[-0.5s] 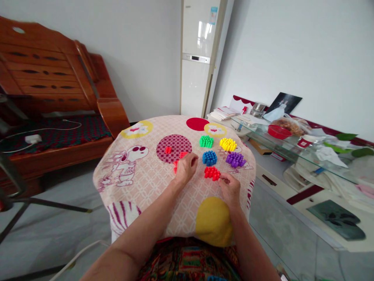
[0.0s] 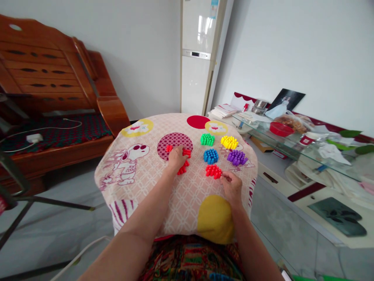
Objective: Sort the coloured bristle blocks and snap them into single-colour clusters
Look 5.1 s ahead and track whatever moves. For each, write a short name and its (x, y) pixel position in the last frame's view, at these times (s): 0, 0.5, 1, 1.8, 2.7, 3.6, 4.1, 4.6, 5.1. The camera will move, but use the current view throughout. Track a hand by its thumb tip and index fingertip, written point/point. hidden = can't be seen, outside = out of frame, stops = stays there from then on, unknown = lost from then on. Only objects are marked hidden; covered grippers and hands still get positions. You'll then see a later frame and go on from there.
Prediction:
red block: (186, 152) (206, 169) hidden hidden hidden hidden hidden hidden hidden
red block: (169, 148) (169, 148) (169, 148) (170, 148) (204, 169) hidden hidden hidden hidden
red block: (184, 162) (184, 162) (184, 162) (184, 162) (184, 162) (188, 161) (192, 162) (204, 170) hidden
left hand: (185, 156)/(185, 151) (206, 169)/(209, 166) (208, 176)/(212, 177) (173, 150)/(175, 145) (204, 169)/(203, 171) (187, 163)/(190, 159) (192, 162)/(193, 164) (204, 164)/(202, 171) (181, 163)/(178, 162)

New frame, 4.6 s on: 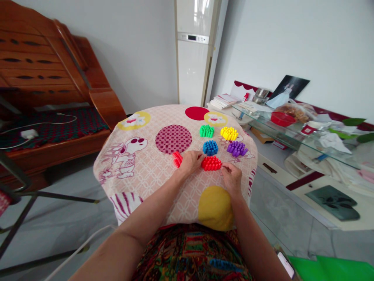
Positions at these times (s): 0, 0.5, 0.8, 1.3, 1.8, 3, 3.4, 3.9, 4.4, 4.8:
red block: (176, 156) (177, 151) (177, 146) (196, 166) (196, 161) hidden hidden hidden hidden hidden
red block: (178, 162) (178, 162) (178, 162) hidden hidden (180, 161) (185, 158) (208, 160) hidden hidden
left hand: (204, 155)/(202, 162) (180, 155)/(177, 154) (180, 145)/(180, 141) (194, 161)/(197, 161) (194, 166)/(197, 163) (182, 167)/(183, 163) (184, 157)/(184, 161) (213, 172)/(213, 172) (211, 174)/(212, 151) (215, 175)/(212, 148)

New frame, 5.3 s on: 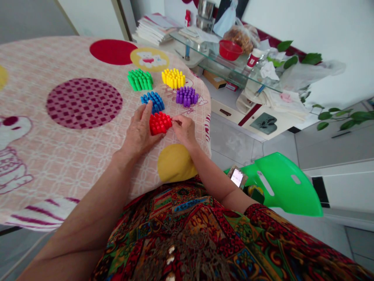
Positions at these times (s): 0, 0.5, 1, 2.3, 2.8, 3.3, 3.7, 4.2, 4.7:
blue block cluster: (153, 101) (153, 101) (153, 101) (151, 102) (92, 98) (107, 96) (95, 99) hidden hidden
purple block cluster: (187, 97) (187, 97) (187, 97) (177, 102) (96, 111) (94, 115) (94, 115) hidden hidden
green block cluster: (140, 80) (140, 80) (140, 80) (140, 80) (140, 80) (140, 80) (112, 93) (94, 84) hidden
yellow block cluster: (174, 79) (174, 79) (174, 79) (174, 79) (174, 79) (152, 89) (132, 98) (108, 104) (105, 105)
left hand: (167, 133)/(152, 103) (169, 134)/(151, 103) (169, 134)/(151, 103) (162, 123)/(156, 99) (67, 83)/(52, 72) (52, 88)/(59, 95) (53, 88)/(59, 91) (34, 86)/(51, 92) (68, 88)/(73, 85)
right hand: (174, 122)/(169, 122) (174, 122)/(169, 122) (174, 123)/(169, 123) (175, 89)/(178, 91) (89, 89)/(77, 77) unknown

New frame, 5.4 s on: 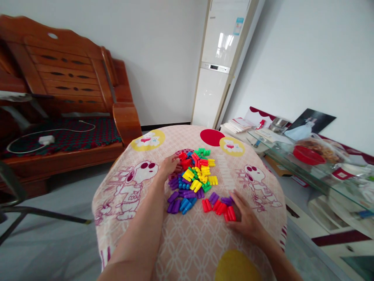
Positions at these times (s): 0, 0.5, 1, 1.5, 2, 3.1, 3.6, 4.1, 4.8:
yellow block: hidden hidden hidden hidden hidden (205, 165) (224, 162) (251, 160) (253, 162)
left hand: (178, 160)/(181, 157) (181, 153)/(185, 153) (171, 158)/(171, 157) (174, 154)/(177, 154) (174, 154)/(176, 154) stops
right hand: (226, 223)/(228, 193) (183, 183)/(180, 166) (211, 151)/(212, 146) (185, 182)/(181, 168) (180, 188)/(176, 179) (204, 171)/(201, 165) (223, 160)/(223, 159) (252, 162)/(249, 162) (205, 168)/(205, 170)

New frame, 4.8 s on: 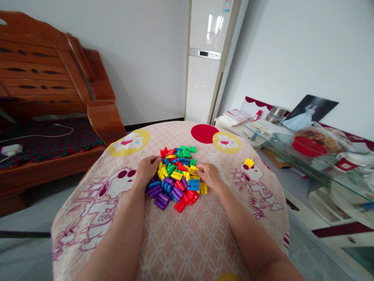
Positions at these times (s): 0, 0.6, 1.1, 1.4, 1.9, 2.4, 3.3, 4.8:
yellow block: (195, 170) (243, 164) (241, 162) (244, 163) stops
yellow block: hidden hidden hidden hidden hidden (194, 178) (190, 173) (249, 165)
right hand: (195, 171)/(196, 173) (247, 165)/(246, 163) (243, 165)/(243, 166) (245, 166)/(247, 167) (249, 165)/(252, 165) (197, 185)/(194, 181) (190, 174)/(192, 175) (201, 186)/(203, 188)

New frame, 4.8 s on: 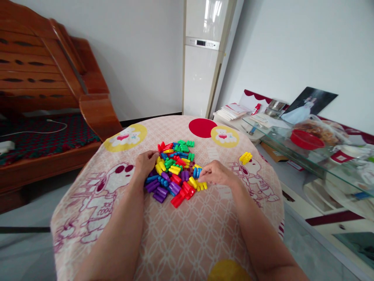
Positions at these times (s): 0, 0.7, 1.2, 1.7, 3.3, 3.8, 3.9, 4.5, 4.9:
yellow block: (193, 182) (195, 172) (256, 163) (250, 160) hidden (249, 161) stops
yellow block: hidden hidden (185, 162) (185, 162) (239, 153) (251, 164) stops
right hand: (199, 180)/(201, 181) (199, 173)/(198, 173) (261, 161)/(261, 161) (255, 156)/(252, 162) (240, 153)/(239, 150) (255, 163)/(253, 166) (255, 163)/(252, 166) (230, 156)/(228, 159) (190, 175)/(187, 171)

